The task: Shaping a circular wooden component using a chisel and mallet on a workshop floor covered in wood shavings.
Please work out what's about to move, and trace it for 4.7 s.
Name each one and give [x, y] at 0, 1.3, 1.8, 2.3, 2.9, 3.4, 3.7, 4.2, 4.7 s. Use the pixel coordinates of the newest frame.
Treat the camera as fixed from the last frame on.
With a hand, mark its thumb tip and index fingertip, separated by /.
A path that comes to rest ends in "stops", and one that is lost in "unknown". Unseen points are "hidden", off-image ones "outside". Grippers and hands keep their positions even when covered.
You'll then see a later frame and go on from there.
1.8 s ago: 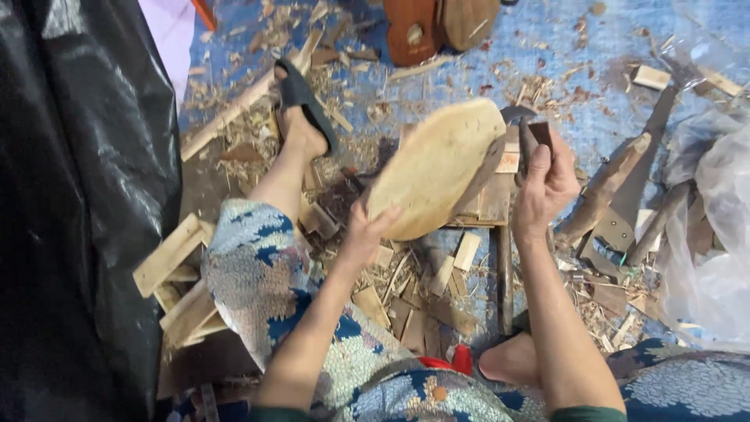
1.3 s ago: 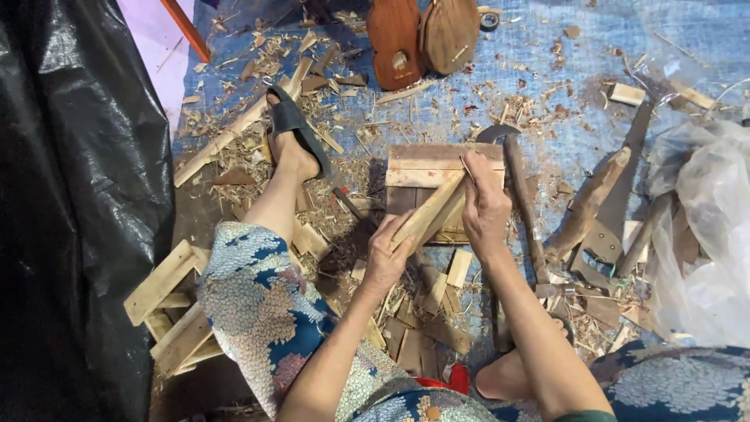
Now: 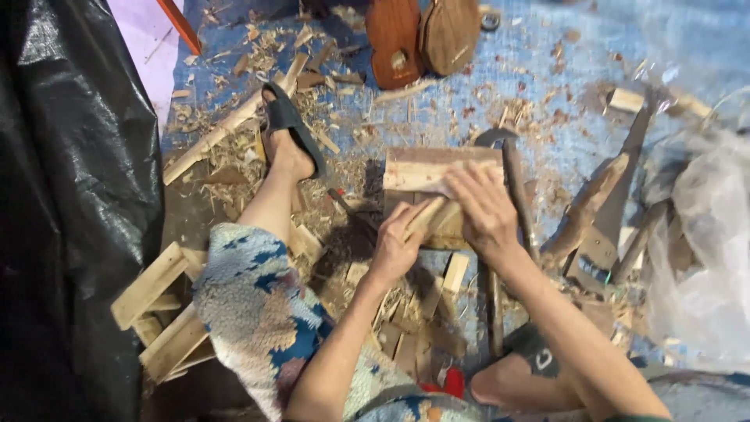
round pale wooden disc: [429, 216] [448, 205] [437, 212] [435, 212] [445, 217] [428, 220] [426, 223] stops
left hand: [425, 226]/[435, 201] [433, 227]/[443, 203] [423, 227]/[433, 201] [425, 229]/[435, 200] [426, 238]/[437, 211] [279, 111]/[293, 129] [279, 115]/[296, 131] [276, 112]/[298, 131] [268, 107]/[295, 132]
right hand: [460, 189]/[445, 172] [490, 172]/[480, 155] [471, 180]/[460, 166] [463, 176]/[450, 166] [484, 179]/[473, 161] [474, 186]/[464, 181] [470, 189]/[461, 184] stops

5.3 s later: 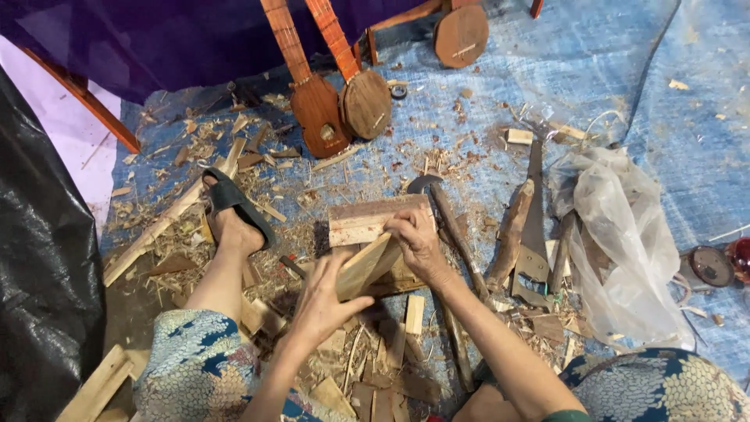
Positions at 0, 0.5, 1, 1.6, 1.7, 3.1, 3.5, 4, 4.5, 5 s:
round pale wooden disc: [368, 266] [363, 263] [371, 254] [369, 260] [362, 267] [368, 252] [362, 251] [365, 243] [367, 239] [360, 250]
left hand: [370, 302]/[351, 253] [368, 269]/[368, 245] [364, 274]/[368, 250] [365, 277]/[367, 252] [364, 276]/[366, 251] [362, 276]/[364, 249] [363, 261]/[367, 236] stops
right hand: [392, 231]/[383, 230] [388, 233]/[377, 223] [406, 223]/[398, 206] [394, 229]/[386, 213] [382, 238]/[373, 223] [396, 218]/[390, 200] [389, 221]/[375, 202] [391, 209]/[378, 193] [392, 201]/[381, 187] [380, 218]/[363, 204]

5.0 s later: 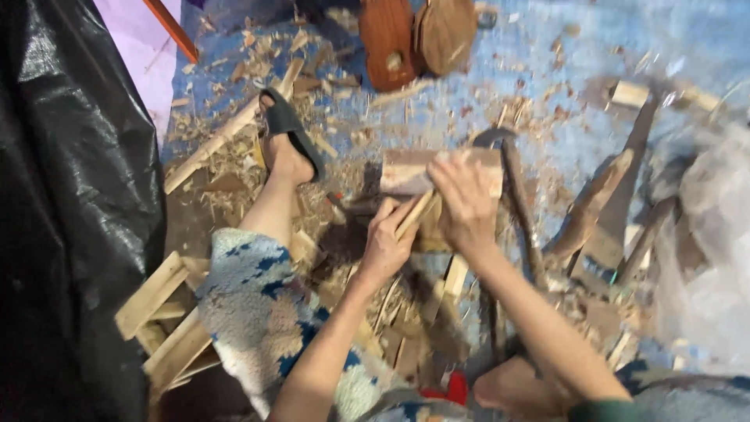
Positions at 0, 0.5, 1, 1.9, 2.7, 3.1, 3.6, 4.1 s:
round pale wooden disc: [415, 213] [424, 205] [421, 211] [414, 207] [421, 197] [399, 191] [421, 191] [429, 192]
dark red sandpaper piece: hidden hidden hidden hidden [455, 146] [482, 175] [508, 167] [514, 172]
left hand: [416, 223]/[423, 198] [415, 224]/[421, 203] [411, 226]/[420, 202] [408, 220]/[416, 197] [403, 225]/[410, 198] [366, 203]/[358, 199] [383, 207]/[372, 198] [379, 206]/[371, 195]
right hand: [444, 182]/[428, 164] [457, 169]/[439, 152] [459, 183]/[440, 161] [452, 176]/[433, 154] [466, 161]/[454, 142] [488, 188]/[478, 171] [503, 181]/[508, 167] [512, 184]/[516, 173]

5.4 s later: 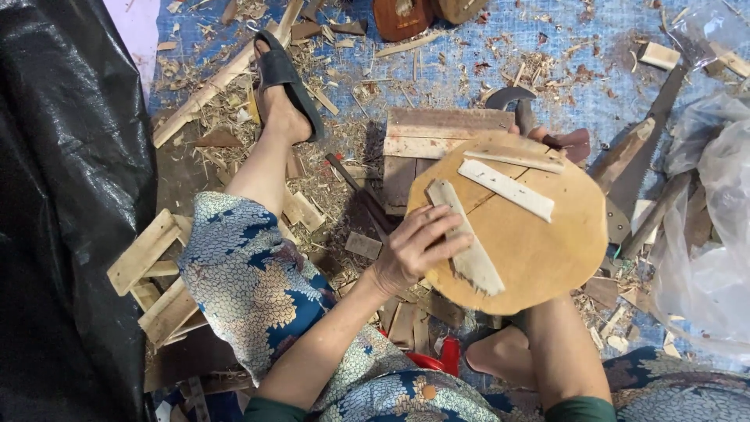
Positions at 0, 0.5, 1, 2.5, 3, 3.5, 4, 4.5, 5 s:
round pale wooden disc: [509, 223] [432, 169] [438, 162] stops
dark red sandpaper piece: [572, 145] [509, 160] [539, 199] [457, 256] stops
wooden-handled chisel: [357, 192] [357, 192] [357, 192] [351, 192] [388, 194] hidden hidden [389, 177] [398, 161]
long-handled claw hammer: [525, 117] [525, 117] [525, 117] [525, 117] [559, 182] [633, 193] [572, 224] [621, 192] [591, 132]
left hand: [466, 235]/[472, 235] [405, 182]/[383, 168] [411, 178]/[385, 161] [360, 200]/[351, 199] [362, 176]/[380, 165] [359, 158]/[408, 158] [411, 155]/[403, 152] [454, 107]/[442, 116] [467, 118]/[451, 123]
right hand: [556, 162]/[551, 153] [508, 164]/[508, 159] [544, 200]/[548, 191] [541, 229]/[548, 223] [555, 248]/[548, 242] [589, 215]/[593, 203] [524, 201]/[529, 171] [567, 179]/[582, 174] [546, 133]/[558, 116]

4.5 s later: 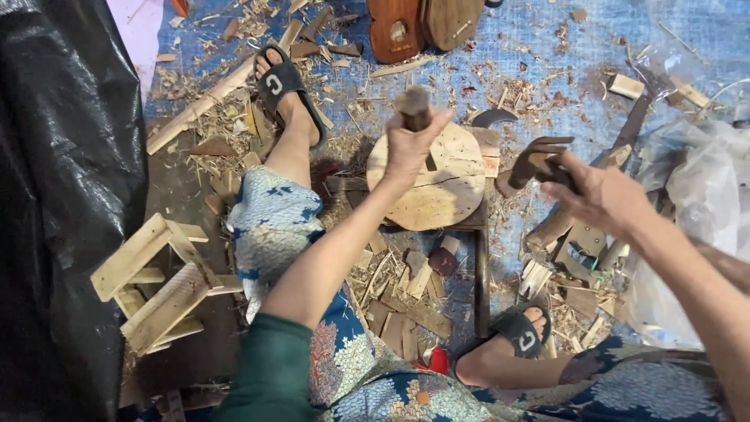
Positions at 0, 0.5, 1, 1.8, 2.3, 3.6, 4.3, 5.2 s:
wooden-handled chisel: [418, 120] [433, 121] [434, 120] [441, 121] [431, 112] [450, 195] [444, 147] [385, 117]
long-handled claw hammer: [598, 193] [563, 137] [504, 95] [528, 67] [532, 105] [520, 228] [554, 189] [549, 119]
left hand: [446, 113]/[435, 121] [457, 124]/[442, 129] [459, 122]/[450, 128] [461, 129]/[455, 119] [459, 119]/[430, 101] [474, 182]/[465, 187] [474, 148]/[459, 152] [403, 94]/[394, 105]
right hand: [549, 184]/[563, 179] [530, 136]/[540, 122] [475, 105]/[476, 67] [508, 75]/[509, 51] [511, 114]/[522, 86] [523, 226]/[519, 199] [497, 163]/[509, 171] [517, 124]/[522, 116]

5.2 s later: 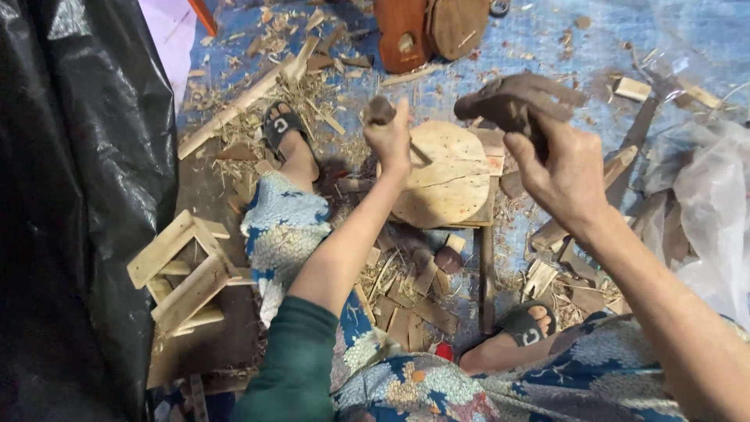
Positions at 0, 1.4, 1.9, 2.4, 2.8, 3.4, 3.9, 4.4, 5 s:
wooden-handled chisel: [389, 124] [410, 112] [412, 117] [414, 117] [417, 118] [414, 123] [411, 112] [413, 118] [428, 116]
long-handled claw hammer: [533, 123] [449, 67] [470, 97] [460, 78] [494, 115] [527, 88] [475, 74] [471, 96] [475, 66]
left hand: [406, 103]/[398, 113] [432, 107]/[426, 106] [434, 116]/[427, 115] [437, 118]/[429, 118] [440, 115]/[430, 122] [434, 112]/[431, 123] [425, 92]/[420, 103] [429, 97]/[426, 98] [449, 114]/[440, 112]
right hand: [510, 130]/[516, 122] [432, 78]/[436, 61] [435, 92]/[445, 70] [440, 88]/[444, 64] [452, 95]/[450, 71] [505, 95]/[519, 89] [435, 61]/[441, 43] [434, 92]/[450, 75] [464, 71]/[458, 66]

